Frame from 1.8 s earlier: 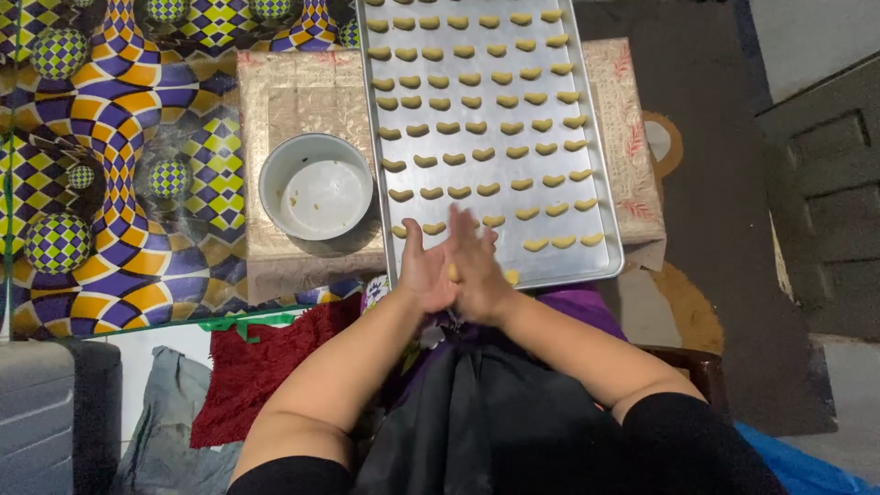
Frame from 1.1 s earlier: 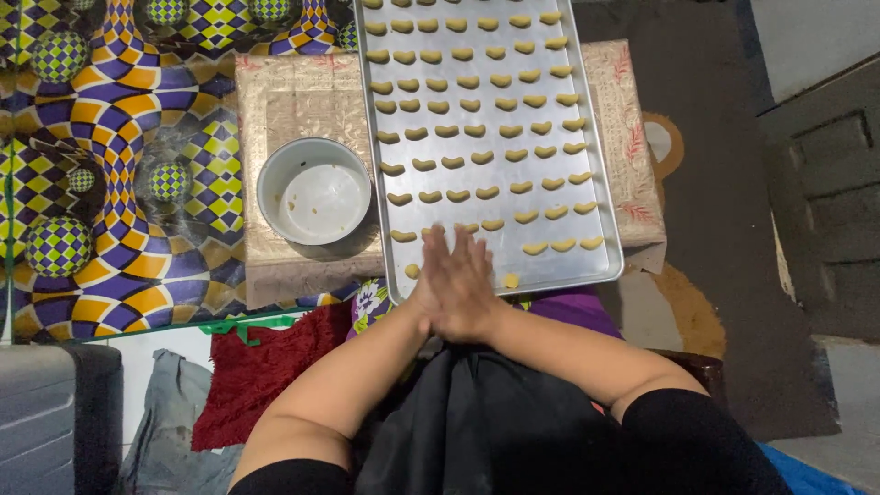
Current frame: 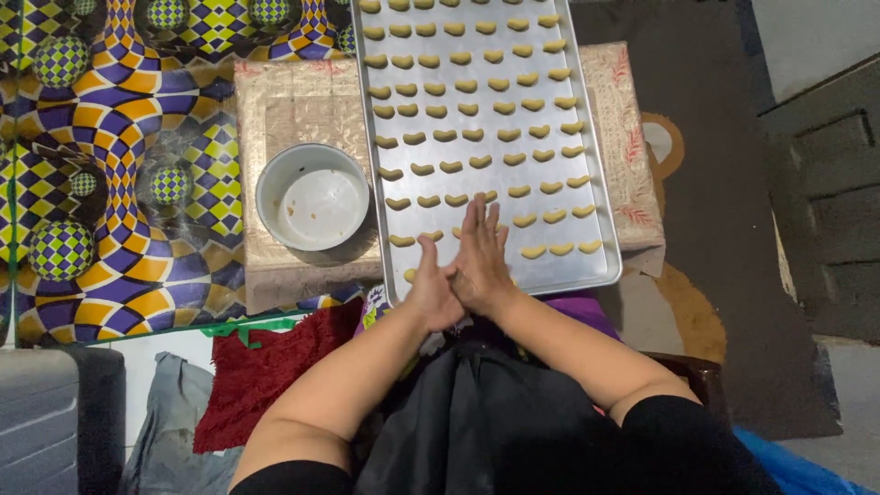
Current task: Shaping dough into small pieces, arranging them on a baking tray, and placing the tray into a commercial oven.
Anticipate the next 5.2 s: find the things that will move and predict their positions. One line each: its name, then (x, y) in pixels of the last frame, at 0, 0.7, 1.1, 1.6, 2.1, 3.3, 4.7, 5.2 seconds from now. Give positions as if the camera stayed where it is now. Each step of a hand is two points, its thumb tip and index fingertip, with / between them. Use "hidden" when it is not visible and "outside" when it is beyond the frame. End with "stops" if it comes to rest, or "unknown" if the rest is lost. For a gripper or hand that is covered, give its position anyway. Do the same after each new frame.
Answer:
small yellow dough piece: hidden hidden hidden hidden hidden hidden (450, 269) (453, 288)
left hand: (416, 225)/(488, 236) (390, 227)/(457, 219) (392, 229)/(465, 221) (417, 230)/(483, 234) (413, 217)/(471, 214) (402, 235)/(466, 218) (387, 235)/(466, 226) (424, 236)/(446, 222)
right hand: (443, 271)/(471, 204) (426, 296)/(447, 235) (432, 298)/(449, 236) (448, 273)/(478, 206) (425, 284)/(445, 221) (427, 347)/(432, 251) (465, 255)/(483, 196) (453, 295)/(452, 282)

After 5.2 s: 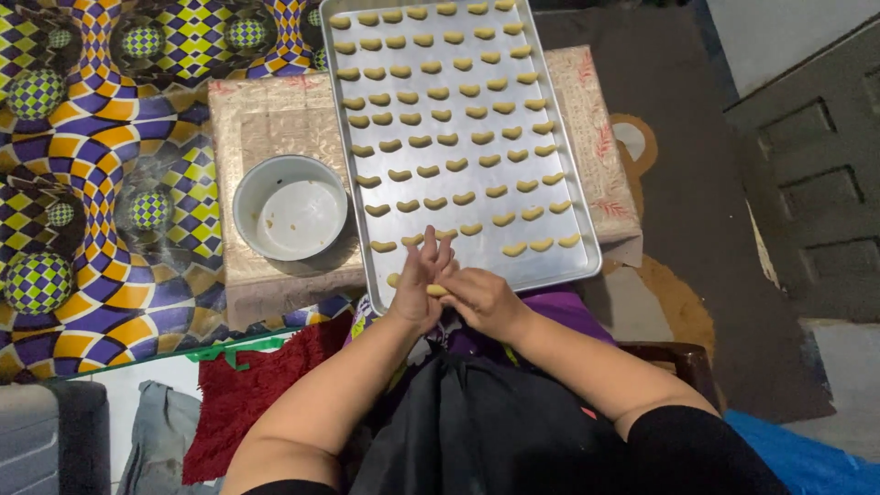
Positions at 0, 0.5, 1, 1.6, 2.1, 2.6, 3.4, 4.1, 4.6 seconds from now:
small yellow dough piece: (437, 290) (461, 269) (479, 254) stops
small yellow dough piece: hidden hidden (452, 266) (452, 266) (450, 262) hidden hidden hidden (433, 291)
left hand: (405, 241)/(428, 228) (439, 242)/(440, 241) (392, 227)/(397, 224) (390, 223)/(400, 223) (407, 225)/(414, 230) (403, 232)/(463, 237) (391, 226)/(452, 224) (397, 220)/(455, 218) (374, 236)/(440, 220)
right hand: (438, 297)/(436, 284) (436, 306)/(437, 302) (480, 261)/(484, 251) (477, 263)/(478, 254) (446, 269)/(453, 261) (430, 248)/(414, 213) (391, 351)/(404, 249) (395, 366)/(404, 257) (410, 301)/(434, 231)

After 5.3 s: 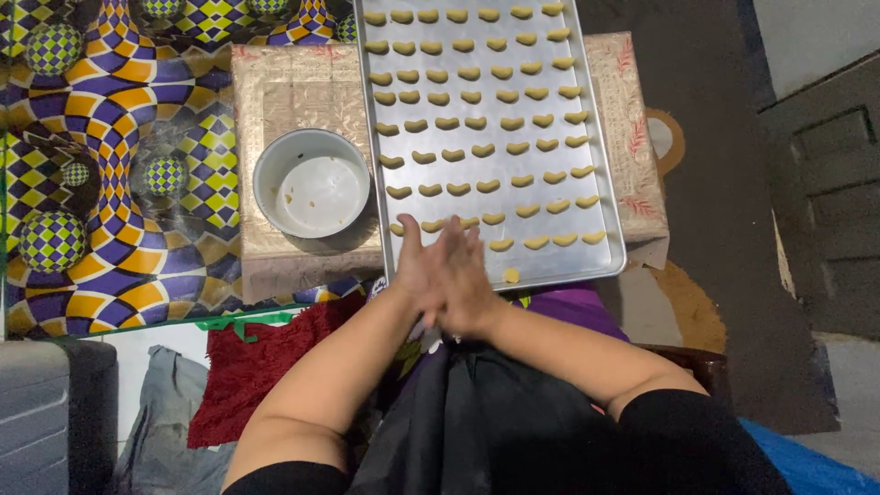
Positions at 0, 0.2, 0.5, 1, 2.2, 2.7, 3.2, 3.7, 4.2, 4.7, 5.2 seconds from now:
small yellow dough piece: hidden hidden hidden hidden hidden hidden (453, 264) (447, 265) (466, 250) (467, 255) hidden
left hand: (392, 218)/(462, 216) (421, 225)/(491, 247) (413, 216)/(486, 227) (416, 222)/(493, 236) (403, 226)/(468, 199) (404, 224)/(468, 200) (393, 232)/(468, 225) (399, 220)/(443, 214) (424, 206)/(436, 219) (384, 190)/(396, 192) (419, 204)/(436, 214)
right hand: (422, 334)/(443, 240) (430, 255)/(470, 192) (440, 254)/(482, 192) (431, 255)/(465, 195) (442, 290)/(471, 203) (441, 231)/(492, 178) (439, 247)/(491, 180) (449, 271)/(450, 260) (472, 254)/(470, 249) (469, 263)/(469, 255) (440, 256)/(442, 240)

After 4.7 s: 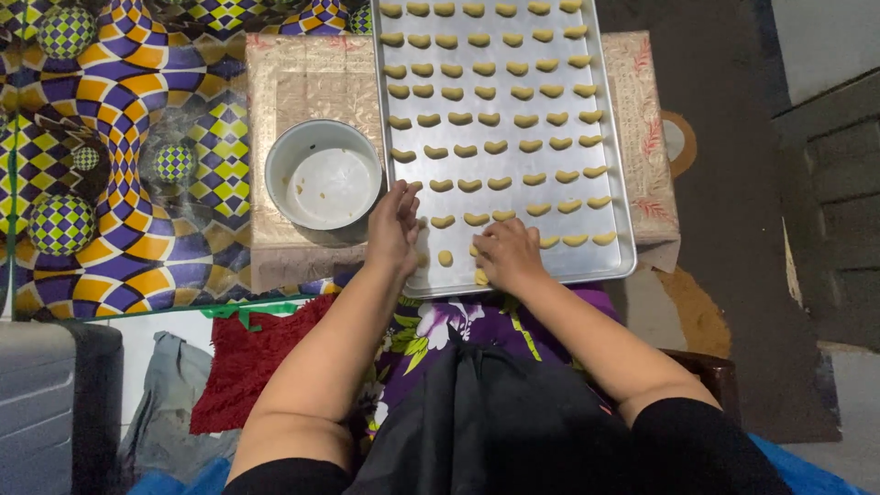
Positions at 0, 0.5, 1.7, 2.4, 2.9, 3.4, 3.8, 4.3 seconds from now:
left hand: (397, 181)/(408, 185) (431, 197)/(447, 208) (404, 195)/(465, 200) (405, 204)/(460, 214) (430, 203)/(495, 222) (428, 208)/(489, 221) (426, 209)/(494, 220) (403, 204)/(470, 196)
right hand: (478, 259)/(478, 250) (450, 250)/(453, 234) (497, 256)/(493, 254) (412, 330)/(431, 233) (452, 242)/(485, 174) (423, 259)/(448, 206) (413, 316)/(447, 219) (427, 277)/(455, 216)

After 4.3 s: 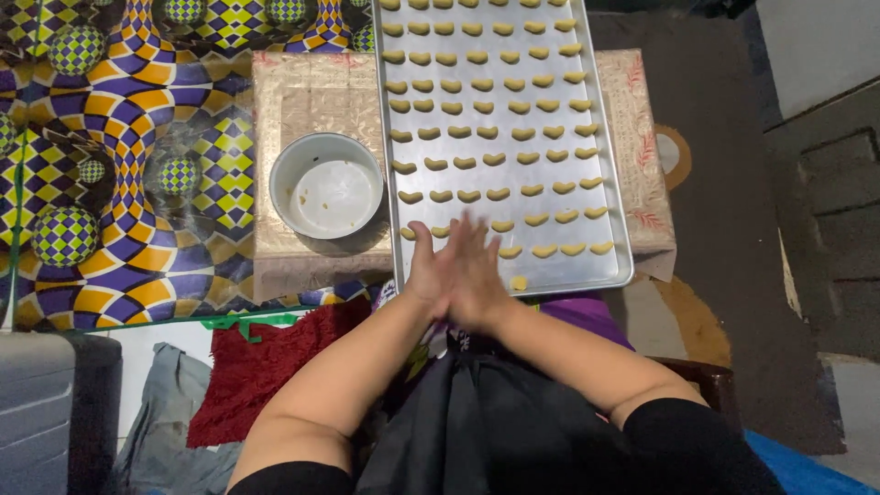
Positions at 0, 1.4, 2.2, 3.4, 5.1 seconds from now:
left hand: (403, 214)/(469, 207) (391, 220)/(472, 218) (412, 197)/(419, 206) (409, 241)/(442, 240) (379, 240)/(444, 241)
right hand: (426, 287)/(454, 227) (449, 284)/(456, 257) (462, 258)/(464, 250) (415, 292)/(413, 273) (406, 318)/(426, 239)

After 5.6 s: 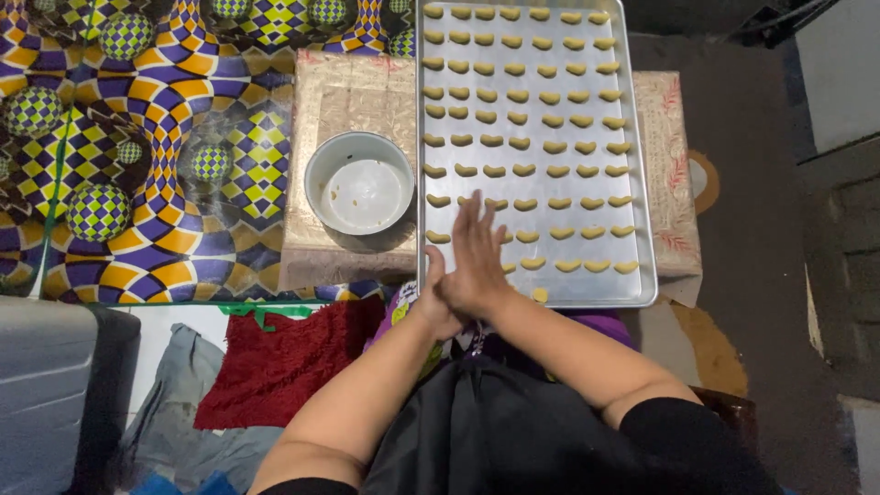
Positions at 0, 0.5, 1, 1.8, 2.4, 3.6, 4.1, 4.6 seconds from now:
small yellow dough piece: hidden hidden hidden hidden hidden (441, 287) (438, 268) (434, 266)
left hand: (419, 259)/(473, 237) (413, 235)/(480, 242) (393, 239)/(467, 236) (400, 240)/(467, 222) (401, 242)/(461, 215) (418, 233)/(430, 222) (416, 223)/(420, 222) (407, 219)/(414, 218)
right hand: (428, 289)/(459, 212) (429, 323)/(431, 242) (431, 331)/(441, 246) (445, 278)/(473, 203) (442, 247)/(487, 193) (442, 292)/(442, 292) (440, 270)/(441, 267) (437, 272)/(439, 266)

